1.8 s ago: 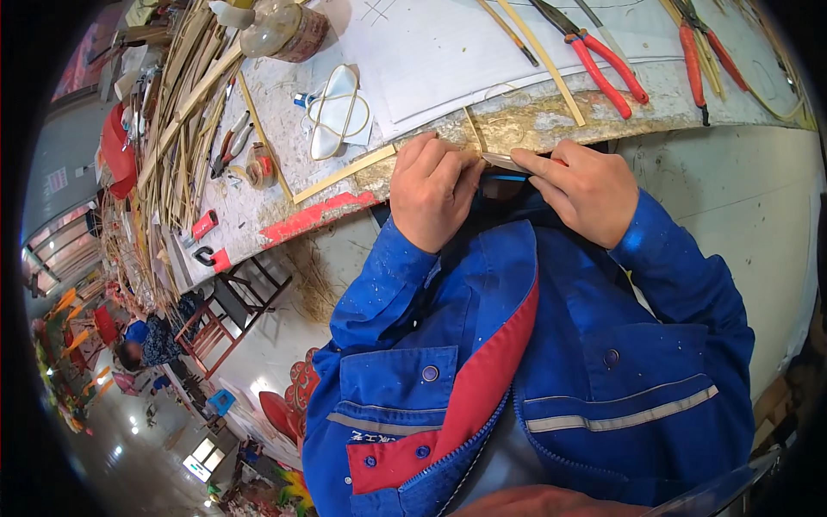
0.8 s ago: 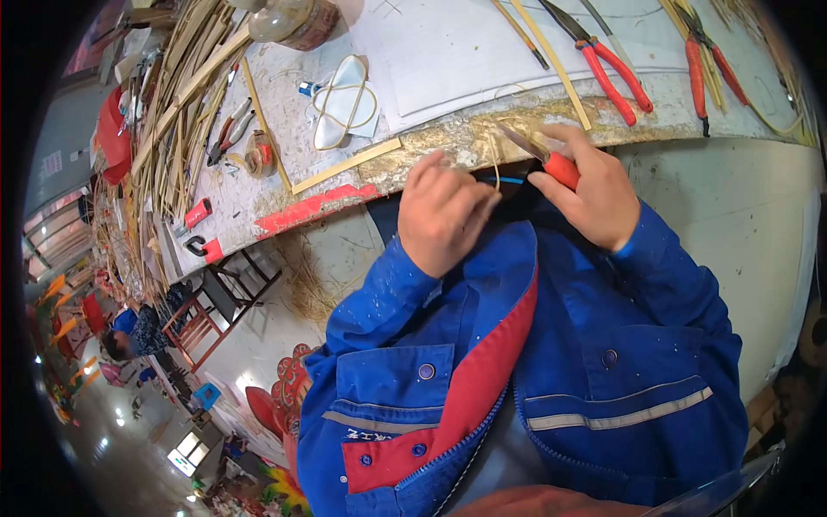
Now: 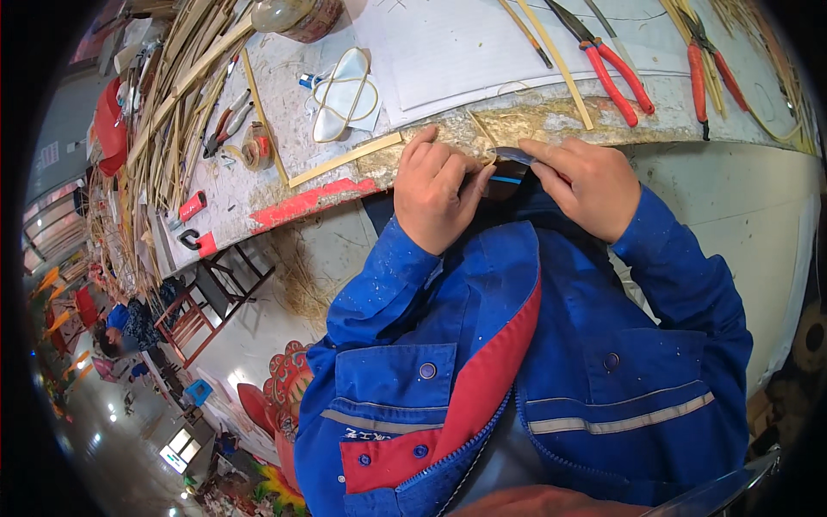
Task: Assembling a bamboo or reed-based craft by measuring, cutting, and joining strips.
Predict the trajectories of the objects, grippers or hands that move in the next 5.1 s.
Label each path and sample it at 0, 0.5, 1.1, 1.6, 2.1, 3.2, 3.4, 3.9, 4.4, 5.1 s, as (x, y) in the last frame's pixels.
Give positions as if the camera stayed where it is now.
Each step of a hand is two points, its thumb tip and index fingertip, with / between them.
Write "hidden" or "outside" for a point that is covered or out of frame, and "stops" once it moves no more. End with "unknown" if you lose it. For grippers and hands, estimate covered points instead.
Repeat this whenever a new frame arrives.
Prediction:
red-handled knife: (519, 156) (521, 159) (522, 159) (572, 136) (546, 151) (547, 200) (550, 208) (553, 199) (540, 203) (499, 194)
short curved bamboo strip: (488, 140) (492, 156) (498, 150) (494, 151) (456, 168) (487, 193) (487, 204) (484, 201) (484, 214) (468, 213)
left hand: (486, 172)/(475, 170) (489, 171)/(481, 140) (497, 172)/(487, 136) (495, 165)/(488, 148) (450, 210)/(451, 208) (503, 205)/(495, 179) (505, 209)/(497, 188) (479, 206)/(471, 194) (505, 222)/(493, 196) (488, 217)/(477, 198)
right hand: (543, 172)/(527, 145) (544, 172)/(527, 145) (546, 171)/(527, 145) (548, 152)/(545, 125) (502, 158)/(496, 141) (520, 178)/(521, 183) (514, 186)/(518, 189) (512, 198)/(514, 198) (506, 197)/(512, 204) (497, 210)/(502, 208)

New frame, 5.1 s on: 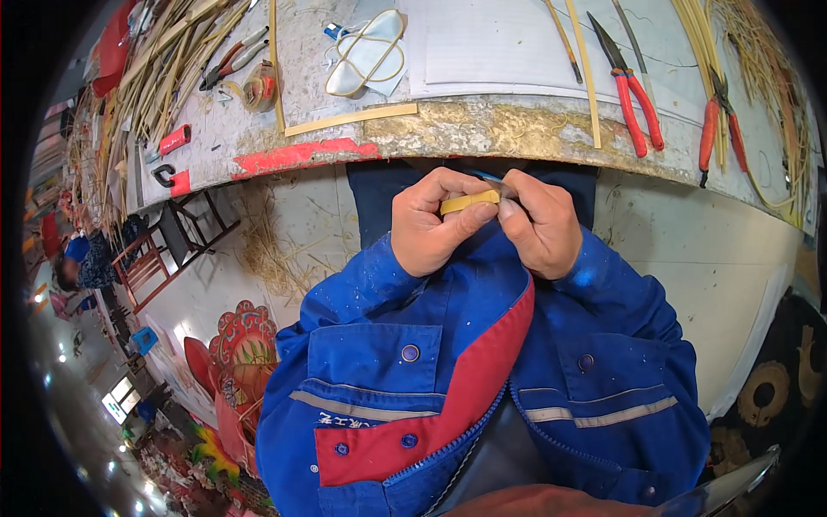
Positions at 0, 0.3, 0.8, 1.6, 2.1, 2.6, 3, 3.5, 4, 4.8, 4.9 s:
red-handled knife: (505, 189) (507, 192) (506, 200) (535, 185) (512, 191) (502, 190) (499, 181) (545, 179) (576, 175) (548, 204) (535, 203)
short curved bamboo strip: (469, 200) (470, 203) (471, 209) (496, 189) (512, 182) (517, 187) (509, 168) (510, 149) (570, 136) (518, 171) (506, 164)
narrow J-shaped bamboo piece: hidden hidden hidden hidden hidden hidden hidden hidden (505, 46) (460, 24) (460, 24)
left hand: (488, 209)/(481, 188) (488, 209)/(481, 190) (489, 219)/(481, 204) (489, 211)/(483, 181) (488, 205)/(481, 185) (494, 205)/(487, 188) (490, 188)/(483, 174) (495, 182)/(490, 168) (507, 83)/(498, 65) (510, 200)/(507, 188) (498, 185)/(496, 178)
right hand: (501, 204)/(504, 203) (503, 208)/(505, 206) (509, 213)/(511, 210) (530, 194)/(511, 193) (518, 196)/(497, 189) (500, 209)/(487, 197) (488, 193)/(487, 188) (516, 149)/(518, 164) (555, 142)/(554, 157) (526, 193)/(516, 185) (522, 213)/(511, 193)

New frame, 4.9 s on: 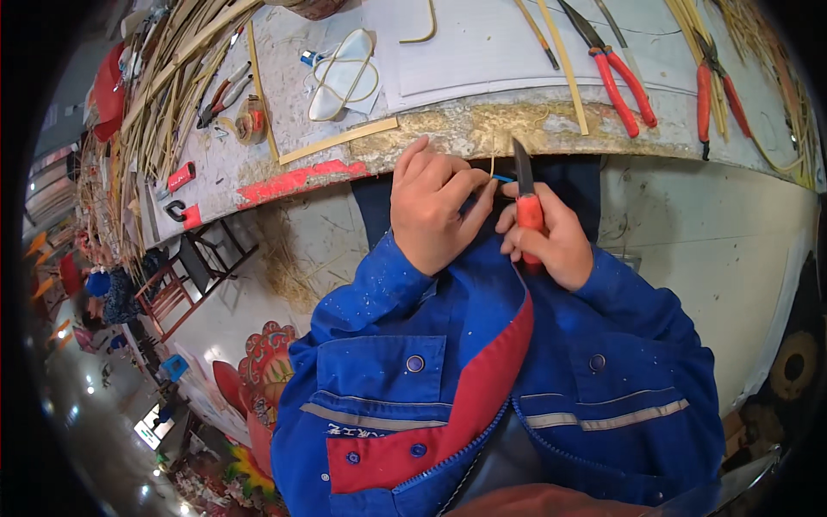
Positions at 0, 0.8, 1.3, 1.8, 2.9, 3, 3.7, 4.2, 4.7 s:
red-handled knife: (527, 200) (523, 168) (535, 157) (511, 151) (506, 153) (506, 158) (507, 151) (509, 168) (558, 154)
short curved bamboo strip: (492, 165) (480, 145) (490, 182) (481, 150) stops
left hand: (487, 188)/(483, 181) (475, 175)/(474, 171) (482, 210)/(479, 206) (465, 180)/(457, 171) (469, 177)/(477, 138) (473, 174)/(477, 136) (476, 172)/(472, 132) (479, 173)/(473, 133) (478, 168)/(475, 150)
right hand: (515, 213)/(503, 194) (538, 191)/(524, 160) (539, 176)/(535, 146) (533, 176)/(526, 149) (530, 180)/(520, 150) (532, 183)/(521, 152) (527, 177)/(521, 147) (537, 186)/(520, 157) (552, 183)/(545, 133)

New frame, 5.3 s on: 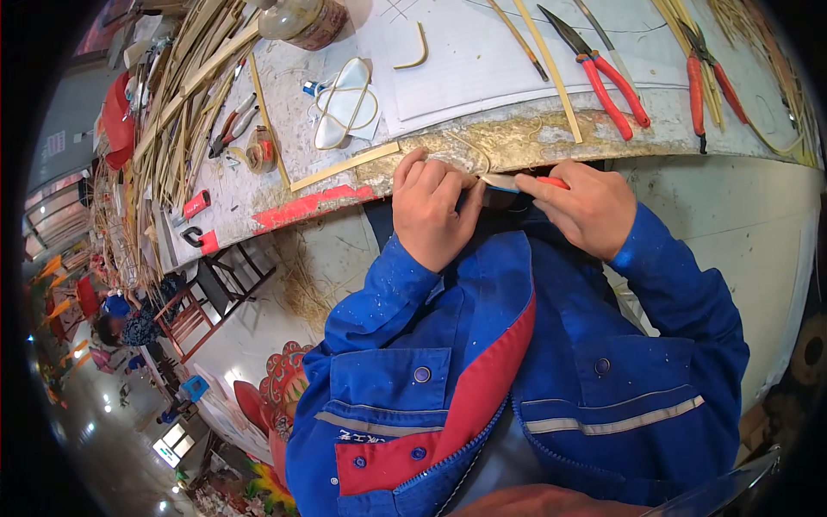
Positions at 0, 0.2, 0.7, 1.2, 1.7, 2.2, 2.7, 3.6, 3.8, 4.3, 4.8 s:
red-handled knife: (521, 184) (517, 181) (513, 177) (511, 177) (550, 175) (533, 174) (525, 190) (494, 206) (495, 212) (505, 198) (518, 186)
short curved bamboo strip: (483, 160) (482, 160) (475, 164) (477, 165) (487, 208) (490, 222) (477, 212) (476, 223) (478, 226) (485, 219) (493, 204)
left hand: (477, 186)/(470, 182) (476, 188)/(471, 182) (469, 193)/(466, 188) (483, 195)/(476, 192) (480, 246)/(470, 243) (484, 255)/(478, 246) (487, 219)/(482, 201) (489, 231)/(487, 215) (490, 233)/(489, 220) (497, 230)/(495, 212) (473, 221)/(472, 210)
right hand: (551, 204)/(526, 176) (547, 202)/(521, 177) (536, 199)/(515, 167) (534, 201)/(515, 168) (521, 185)/(515, 181) (504, 186)/(509, 201) (507, 202)/(507, 214) (500, 225)/(507, 225) (505, 227)/(511, 225) (520, 220)/(514, 222) (525, 208)/(508, 217)

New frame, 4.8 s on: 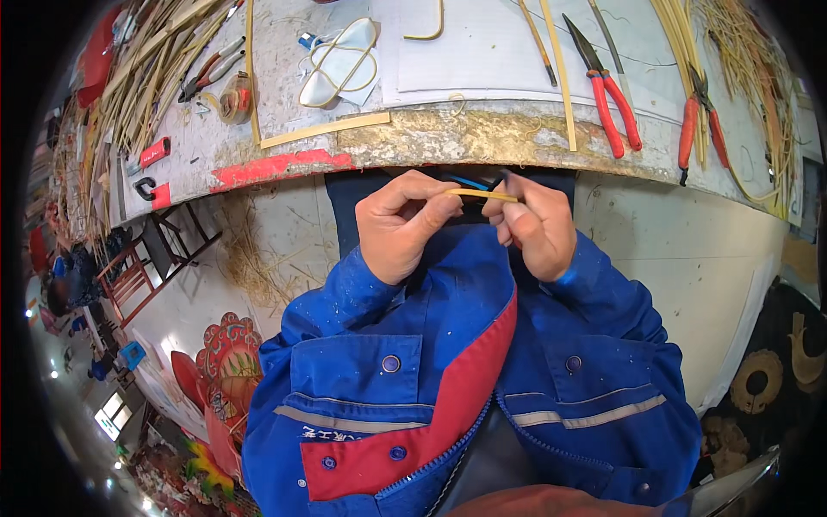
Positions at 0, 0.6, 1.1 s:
red-handled knife: (508, 181) (498, 187) (481, 190)
short curved bamboo strip: (479, 194) (498, 188) (488, 173)
right hand: (514, 204)/(490, 210) (500, 205)/(482, 215) (476, 204)/(473, 194)

